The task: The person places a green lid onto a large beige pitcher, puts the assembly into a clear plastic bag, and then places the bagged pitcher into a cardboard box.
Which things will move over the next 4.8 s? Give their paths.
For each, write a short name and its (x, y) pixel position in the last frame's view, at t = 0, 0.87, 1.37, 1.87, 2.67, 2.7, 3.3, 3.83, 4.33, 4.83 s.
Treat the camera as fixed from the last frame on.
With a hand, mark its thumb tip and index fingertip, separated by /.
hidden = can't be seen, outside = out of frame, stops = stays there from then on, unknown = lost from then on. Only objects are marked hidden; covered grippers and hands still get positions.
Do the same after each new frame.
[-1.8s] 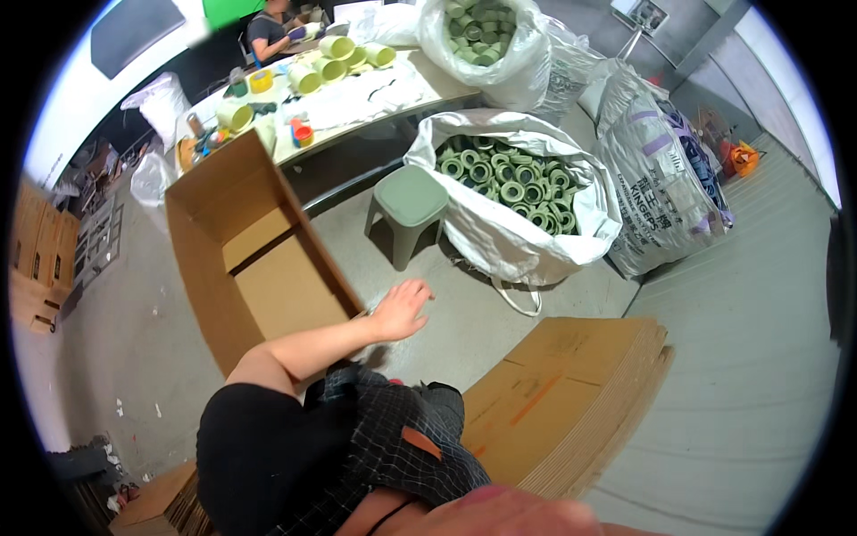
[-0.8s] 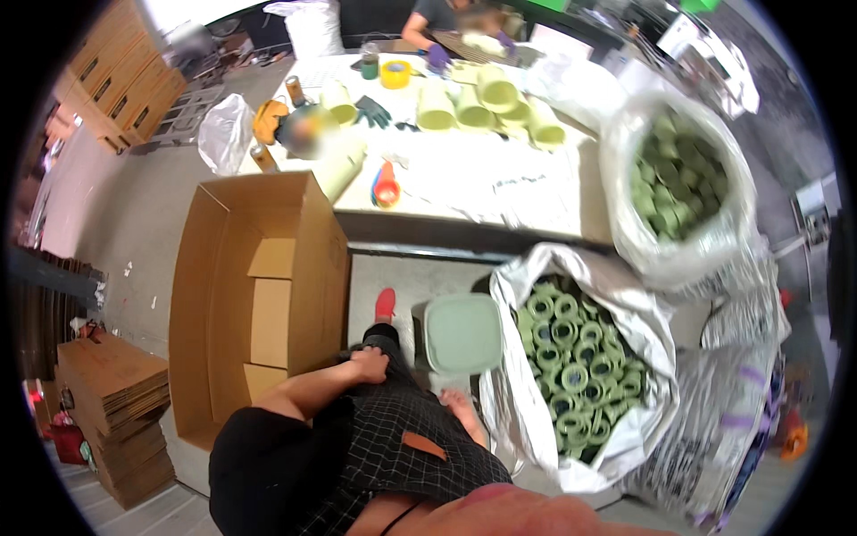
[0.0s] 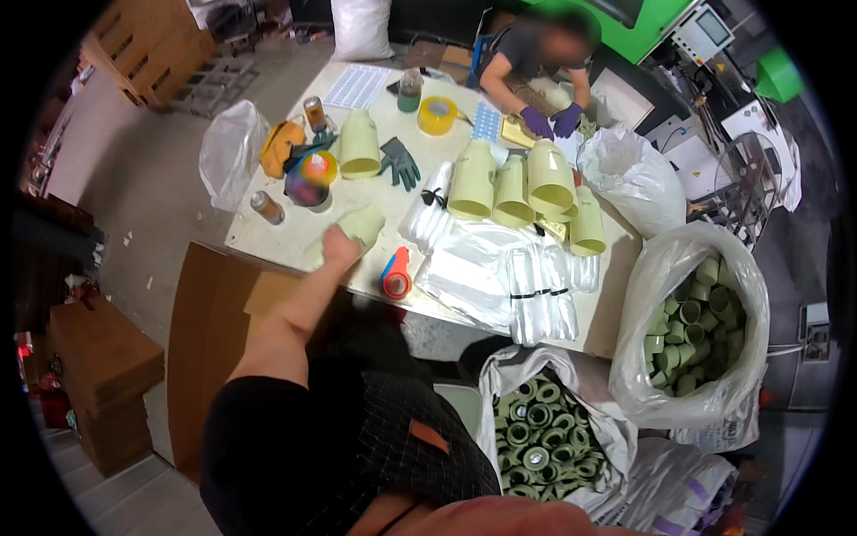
open cardboard box: (234, 342) (234, 342) (234, 342) (234, 342) (234, 342) (234, 342) (247, 356) (257, 368) (261, 368) (236, 372)
pale green pitcher: (351, 232) (395, 169) (402, 181) stops
left hand: (355, 234)/(337, 223) (363, 192)/(373, 193) (411, 346)/(405, 345) (405, 368)/(403, 372) (423, 400)/(415, 403) (422, 400)/(414, 403) (282, 388)/(254, 373) (323, 440)/(317, 429) (333, 441)/(324, 427) (333, 418)/(329, 405)
right hand: (454, 428)/(451, 429) (482, 321)/(480, 322) (503, 370)/(507, 375) (516, 388)/(517, 393) (509, 409)/(507, 416) (510, 408)/(508, 414) (522, 392)/(527, 391) (517, 381)/(521, 383) (517, 386)/(522, 390) (517, 391)/(521, 394)

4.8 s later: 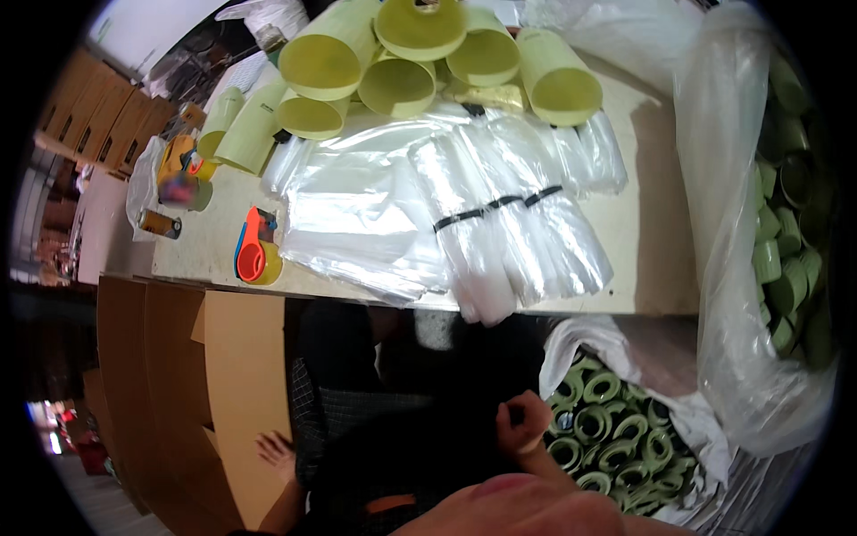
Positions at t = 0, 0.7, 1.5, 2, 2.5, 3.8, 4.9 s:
open cardboard box: (194, 402) (211, 361) (200, 362) (202, 370) (197, 404) (196, 393) (196, 393)
pale green pitcher: (328, 51) (328, 51) (328, 51) (328, 51) (328, 51) (330, 49) (414, 427)
green cup-shaped cap: hidden hidden hidden hidden (744, 221) (515, 385) (403, 497)
left hand: (276, 448)/(260, 433) (244, 408)/(214, 398) (254, 404)/(227, 392) (252, 406)/(229, 396) (250, 409)/(220, 395) (363, 92)/(338, 72) (383, 438)/(379, 397)
right hand: (504, 403)/(511, 408) (491, 385)/(499, 389) (710, 219)/(723, 229) (710, 290)/(719, 289) (754, 231)/(771, 222) (509, 391)/(540, 352) (469, 472)/(495, 454)

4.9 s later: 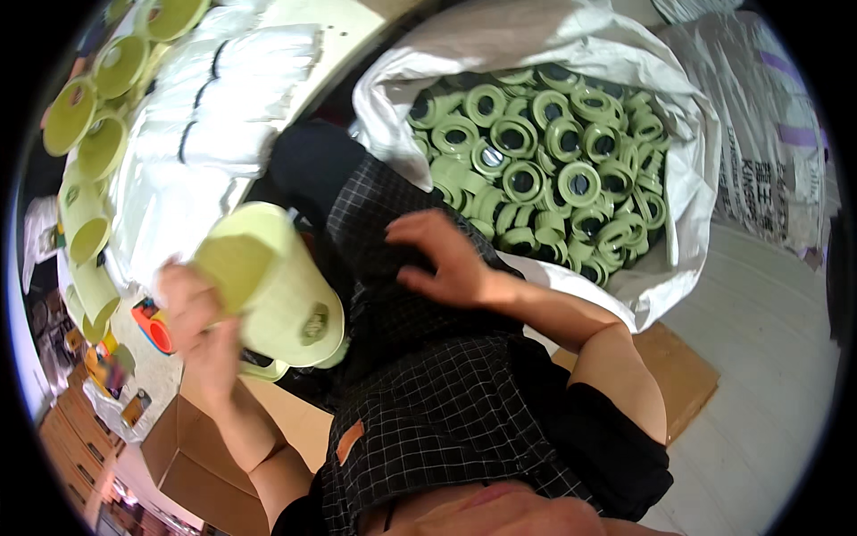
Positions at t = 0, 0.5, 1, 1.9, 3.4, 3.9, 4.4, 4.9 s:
pale green pitcher: (272, 288) (294, 258) (308, 258) (311, 294) (314, 265) (314, 265) (278, 258) (277, 479)
green cup-shaped cap: (335, 352) (326, 348) (320, 344) hidden (299, 351) (299, 351) (313, 471) (325, 520)
green ring lid with black center: hidden (525, 184) (505, 133) (328, 222) (327, 188) (327, 188) (235, 213) (243, 458)
clear plastic bag: hidden hidden hidden hidden (211, 160) (258, 147) (262, 231) (267, 470)
left hand: (233, 321)/(212, 299) (264, 308)/(242, 289) (286, 316)/(272, 291) (339, 325)/(296, 294) (233, 169)/(244, 171) (210, 228)/(218, 235) (304, 323)/(260, 318) (298, 490)/(278, 481)
right hand: (410, 272)/(401, 233) (534, 187)/(551, 189) (508, 141)/(514, 125) (308, 277)/(290, 224) (252, 163)/(254, 156) (340, 73)/(343, 72) (363, 285)/(347, 256) (353, 399)/(308, 397)

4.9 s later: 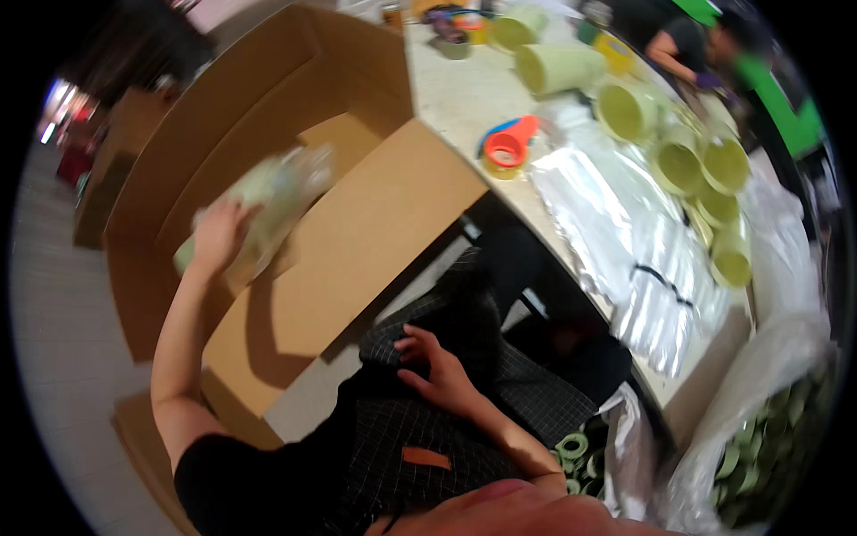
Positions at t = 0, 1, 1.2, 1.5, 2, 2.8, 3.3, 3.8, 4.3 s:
pale green pitcher: (254, 208) hidden hidden hidden hidden hidden hidden hidden (266, 328)
pale green pitcher: (723, 158) (723, 158) (719, 148) (701, 172) (530, 369) (585, 342) (574, 353) (552, 344) (543, 343)
green cup-shaped cap: (189, 256) hidden hidden hidden hidden hidden hidden hidden (246, 345)
green cup-shaped cap: hidden hidden hidden hidden (734, 450) (585, 414) (533, 405) (506, 386) (491, 387)
green ring lid with black center: hidden hidden hidden hidden hidden hidden (546, 454) (540, 453) (599, 438)
clear plastic bag: (270, 198) hidden hidden hidden hidden hidden hidden hidden (271, 320)
left hand: (237, 234)/(254, 209) (436, 204)/(458, 189) (476, 212)/(494, 203) (511, 225)/(521, 212) (508, 325)/(514, 314) (543, 228)/(545, 227) (565, 349)/(605, 300) (541, 330)/(559, 293) (531, 324)/(529, 316)
right hand: (403, 379)/(407, 328) (673, 190)/(694, 193) (702, 132)/(719, 147) (715, 232)/(708, 229) (733, 428)/(747, 443) (559, 426)/(605, 418) (552, 456)/(563, 465) (550, 454)/(552, 458) (624, 449)/(620, 438)

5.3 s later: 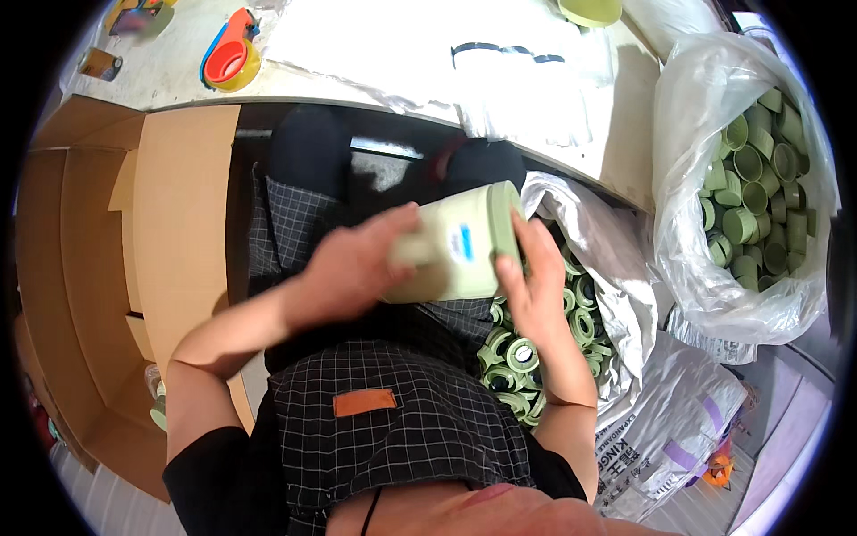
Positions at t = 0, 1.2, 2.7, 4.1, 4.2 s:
pale green pitcher: (442, 247) (448, 223) (448, 244) (397, 182) (388, 173)
green ring lid with black center: (506, 236) (501, 222) (503, 248) (438, 128) (424, 113)
clear plastic bag: hidden (378, 59) (495, 92) (415, 164) (403, 156)
left hand: (408, 277)/(416, 223) (399, 32)/(394, 40) (503, 126)/(502, 132) (340, 253)/(326, 219) (336, 250)/(320, 216)
right hand: (498, 258)/(508, 215) (518, 183)/(512, 156) (532, 149)/(543, 161) (395, 259)/(404, 223) (384, 261)/(393, 221)

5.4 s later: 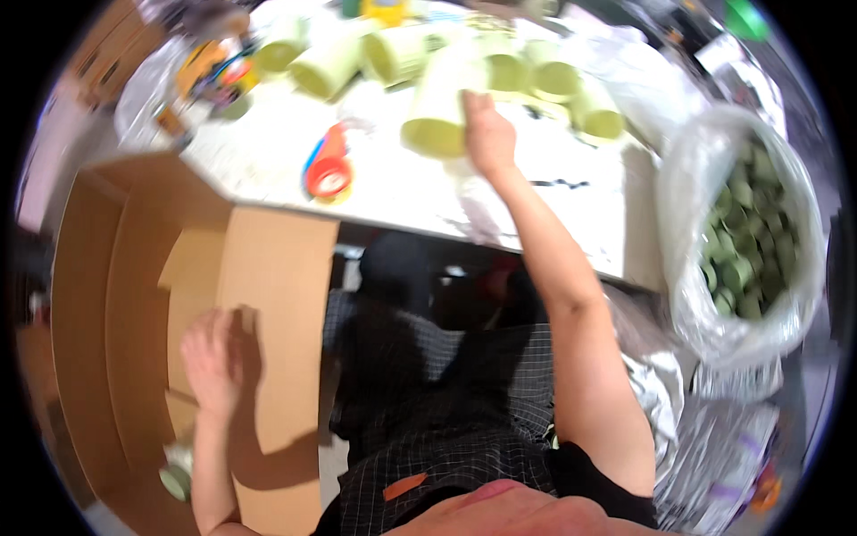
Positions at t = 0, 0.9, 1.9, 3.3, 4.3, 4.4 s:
pale green pitcher: (445, 102) (492, 241) (504, 289) (528, 345) (524, 342) (537, 338)
green cup-shaped cap: hidden (686, 200) (496, 365) (480, 378) hidden hidden
left hand: (230, 347)/(223, 312) (417, 242)/(427, 233) (494, 245)/(501, 235) (483, 354)/(489, 321) (494, 375)/(499, 341) (515, 380)/(529, 351)
right hand: (470, 122)/(466, 97) (683, 205)/(704, 203) (518, 358)/(534, 334) (553, 370)/(563, 329) (569, 333)/(564, 312) (579, 321)/(572, 293)

